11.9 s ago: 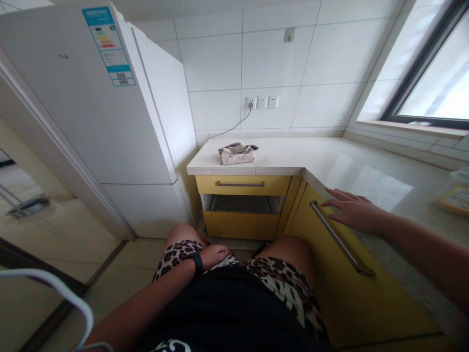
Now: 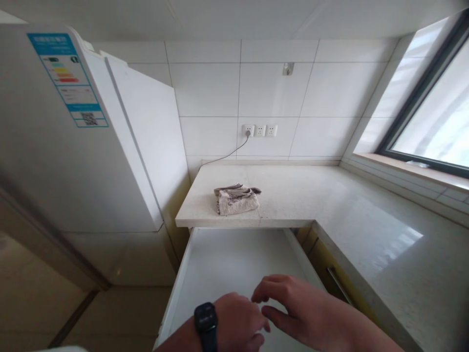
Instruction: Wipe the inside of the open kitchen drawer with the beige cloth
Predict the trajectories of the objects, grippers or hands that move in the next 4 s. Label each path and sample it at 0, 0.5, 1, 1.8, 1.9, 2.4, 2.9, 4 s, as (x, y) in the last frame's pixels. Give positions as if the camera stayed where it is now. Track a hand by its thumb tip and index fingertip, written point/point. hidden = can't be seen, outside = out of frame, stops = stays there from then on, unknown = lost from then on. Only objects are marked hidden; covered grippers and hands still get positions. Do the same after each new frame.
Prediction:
right hand: (267, 313)/(254, 309) (255, 266)/(252, 273) (252, 286)/(248, 289) (256, 282)/(252, 282) (257, 280)/(253, 279) (254, 292)/(248, 291) (257, 289)/(251, 287) (259, 288)/(255, 286)

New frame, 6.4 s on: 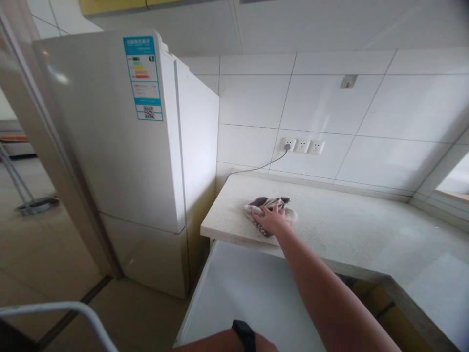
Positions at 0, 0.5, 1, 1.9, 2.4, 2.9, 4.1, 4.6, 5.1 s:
beige cloth with brown stripes: (268, 213) (288, 271) outside (299, 328) outside (299, 349) (307, 327) stops
right hand: (253, 212)/(262, 206) (303, 287)/(292, 274) (286, 334)/(285, 317) (292, 320)/(288, 283) outside/(264, 309) outside/(275, 299) (299, 315)/(299, 282) stops

